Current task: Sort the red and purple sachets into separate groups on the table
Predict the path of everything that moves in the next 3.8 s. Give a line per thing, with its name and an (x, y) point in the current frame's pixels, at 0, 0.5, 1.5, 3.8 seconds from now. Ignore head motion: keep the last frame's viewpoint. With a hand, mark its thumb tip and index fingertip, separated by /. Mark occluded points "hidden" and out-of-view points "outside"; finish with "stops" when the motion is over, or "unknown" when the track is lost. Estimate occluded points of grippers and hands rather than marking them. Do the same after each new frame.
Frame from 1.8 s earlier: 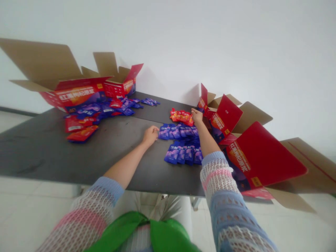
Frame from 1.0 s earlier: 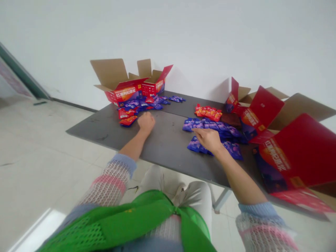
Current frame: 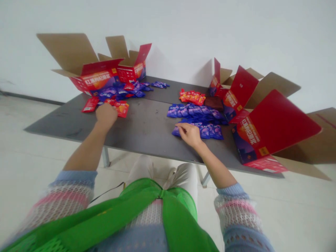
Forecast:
red sachet: (120, 109) (183, 106) (177, 111) (190, 96)
left hand: (114, 108)/(112, 111) (175, 105)/(174, 106) (181, 118)/(178, 118) (161, 107)/(163, 108)
right hand: (180, 127)/(175, 126) (172, 114)/(175, 113) (179, 115)/(180, 115) (191, 92)/(193, 94)

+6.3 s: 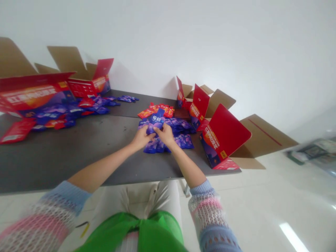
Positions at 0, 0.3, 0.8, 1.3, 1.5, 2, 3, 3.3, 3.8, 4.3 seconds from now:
purple sachet: (155, 122) (150, 125) (155, 125) (154, 144) (154, 143) (158, 142) (152, 143) stops
red sachet: (17, 131) (17, 131) (17, 131) (17, 131) (17, 131) (17, 131) (17, 131) (17, 131) (22, 129) (21, 123)
left hand: (156, 134)/(154, 130) (151, 133)/(148, 136) (153, 132)/(153, 130) (139, 128)/(140, 124) (150, 139)/(151, 135) (163, 150)/(156, 138) (145, 145)/(142, 144) (97, 132)/(95, 136) (34, 139)/(9, 137) (12, 133)/(10, 135)
right hand: (154, 127)/(157, 129) (148, 129)/(152, 129) (154, 128)/(155, 130) (157, 136)/(160, 144) (158, 138)/(161, 139) (157, 132)/(157, 135) (163, 128)/(163, 130) (162, 128)/(162, 130) (160, 129)/(161, 131) (154, 132)/(154, 135)

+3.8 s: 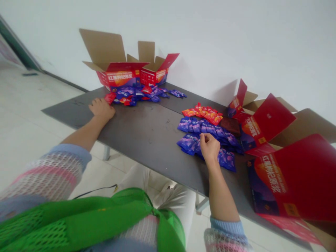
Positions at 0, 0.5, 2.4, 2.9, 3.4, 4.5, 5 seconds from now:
red sachet: (109, 99) (110, 95) (211, 116) (207, 113) (205, 112) hidden hidden
left hand: (112, 108)/(103, 102) (105, 100)/(104, 101) (179, 117)/(181, 127) (180, 123)/(179, 129) (180, 122)/(179, 127) (141, 98)/(139, 93) (143, 101)/(143, 99)
right hand: (202, 134)/(201, 136) (196, 135)/(194, 138) (211, 118)/(206, 131) unknown

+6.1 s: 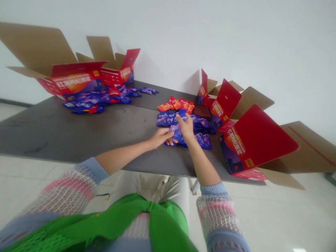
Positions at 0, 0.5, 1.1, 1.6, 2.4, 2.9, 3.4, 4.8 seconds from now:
purple sachet: (178, 130) (172, 122) (185, 126) (212, 142) (202, 141) stops
left hand: (176, 131)/(173, 136) (170, 130)/(168, 133) (156, 122)/(159, 127) (159, 127)/(158, 129) (160, 126)/(159, 129) (160, 126)/(160, 129) (139, 110)/(140, 114) (153, 126)/(157, 123)
right hand: (178, 113)/(179, 117) (168, 124)/(172, 120) (186, 119)/(186, 126) (212, 138)/(212, 143) (205, 139)/(207, 140) (202, 139)/(206, 137) (197, 133)/(198, 132) (169, 129)/(163, 136)

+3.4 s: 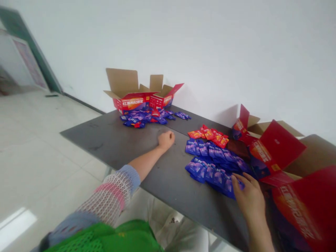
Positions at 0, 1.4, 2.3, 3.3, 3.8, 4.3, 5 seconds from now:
purple sachet: hidden hidden (204, 159) (190, 162) (193, 163) (237, 186) (235, 186)
left hand: (172, 133)/(171, 136) (183, 153)/(187, 151) (192, 170)/(202, 167) (188, 154)/(179, 159) (189, 153)/(184, 158) (179, 141)/(175, 146) (178, 143)/(174, 145)
right hand: (233, 177)/(232, 175) (201, 163)/(191, 167) (208, 157)/(204, 156) (190, 161)/(189, 164) (195, 158)/(195, 169) (245, 183)/(242, 192) (237, 185)/(250, 187)

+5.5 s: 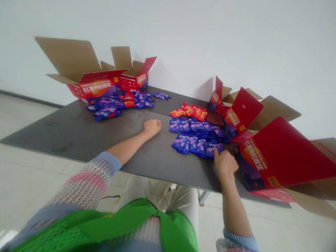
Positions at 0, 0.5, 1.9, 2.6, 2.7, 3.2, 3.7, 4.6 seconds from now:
purple sachet: hidden hidden (123, 110) (174, 136) (174, 132) (173, 137) (179, 136) (181, 142)
left hand: (159, 121)/(157, 125) (132, 105)/(132, 106) (144, 108)/(144, 105) (169, 135)/(166, 134) (166, 130)/(163, 127) (168, 126)/(168, 131) (181, 144)/(180, 140) (176, 147)/(170, 147)
right hand: (216, 149)/(223, 156) (225, 152)/(226, 161) (232, 153)/(227, 157) (173, 140)/(173, 136) (173, 136)/(174, 133) (174, 134)/(174, 138) (181, 133)/(184, 129) (182, 135)/(180, 138)

